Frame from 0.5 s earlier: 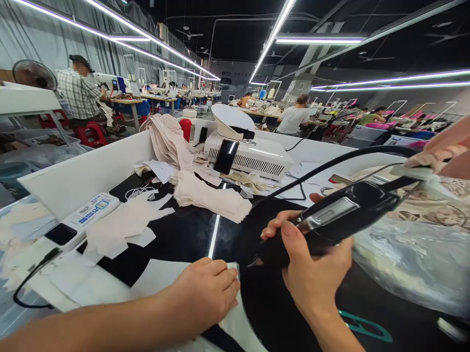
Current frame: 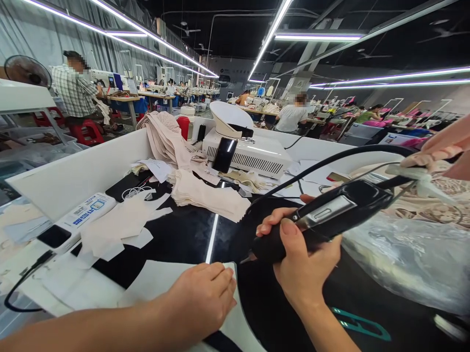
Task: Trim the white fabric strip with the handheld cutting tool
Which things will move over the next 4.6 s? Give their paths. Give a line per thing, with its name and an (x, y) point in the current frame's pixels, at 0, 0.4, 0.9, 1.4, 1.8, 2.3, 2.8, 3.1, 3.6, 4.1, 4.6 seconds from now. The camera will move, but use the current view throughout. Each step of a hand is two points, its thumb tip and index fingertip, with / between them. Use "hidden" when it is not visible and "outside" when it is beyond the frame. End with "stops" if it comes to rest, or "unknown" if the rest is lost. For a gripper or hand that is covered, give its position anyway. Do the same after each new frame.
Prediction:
black handheld cutting tool: (327, 217) (325, 220) (326, 221) (323, 220) (323, 220) (324, 220) (322, 218) (321, 219) (320, 220) (317, 220) (315, 219)
left hand: (235, 297)/(234, 280) (233, 292)/(226, 289) (232, 292)/(228, 288) (234, 290)/(225, 293) (232, 293)/(224, 293) (233, 296)/(231, 285) (232, 294)/(232, 281) (233, 294)/(232, 279) (230, 291)/(232, 281) (227, 290)/(231, 281) (225, 290)/(231, 281)
right hand: (277, 214)/(296, 202) (278, 215)/(295, 204) (282, 216)/(297, 205) (277, 214)/(295, 204) (276, 215)/(293, 205) (276, 216)/(291, 207) (276, 215)/(292, 206) (272, 214)/(289, 205) (272, 216)/(289, 208) (270, 214)/(288, 206) (267, 215)/(283, 208)

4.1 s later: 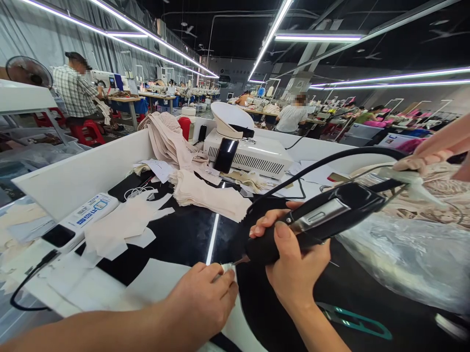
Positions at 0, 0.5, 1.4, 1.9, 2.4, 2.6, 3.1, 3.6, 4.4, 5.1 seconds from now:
white fabric piece: (193, 296) (192, 297) (192, 297) (192, 286) (186, 278) (184, 275) (184, 277) (184, 277) (181, 273) (180, 276)
black handheld cutting tool: (319, 219) (317, 218) (325, 219) (444, 292) (437, 306) (423, 298) (412, 291) (453, 315) (429, 310) (376, 274)
left hand: (229, 289)/(233, 281) (227, 289)/(233, 281) (225, 288)/(232, 282) (221, 278)/(227, 261) (262, 343)/(259, 319) (264, 347)/(258, 316) (263, 348)/(258, 318) (259, 343)/(257, 315) (238, 330)/(242, 310) (244, 336)/(246, 314)
right hand: (273, 214)/(289, 206) (270, 215)/(285, 207) (275, 214)/(290, 207) (350, 269)/(360, 251) (351, 284)/(361, 263) (344, 279)/(355, 259) (330, 272)/(352, 257) (350, 287)/(360, 265) (336, 285)/(352, 267) (305, 257)/(323, 246)

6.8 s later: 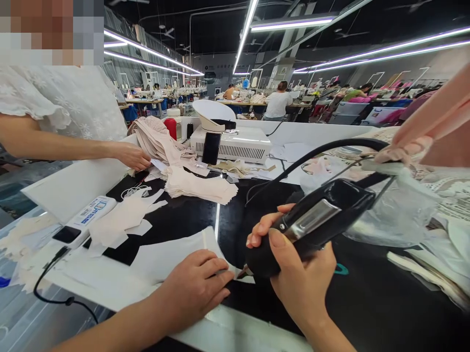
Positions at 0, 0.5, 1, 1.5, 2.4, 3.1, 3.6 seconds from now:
white fabric piece: (180, 254) (184, 253) (204, 250) (199, 271) (194, 272) stops
black handheld cutting tool: (312, 225) (313, 214) (313, 206) (294, 199) (255, 196) (263, 197) (264, 200)
left hand: (233, 288)/(237, 275) (236, 288)/(237, 277) (198, 261)/(205, 260) (217, 259)/(226, 243) (211, 268)/(224, 243) (210, 268)/(217, 248) (211, 270)/(221, 249)

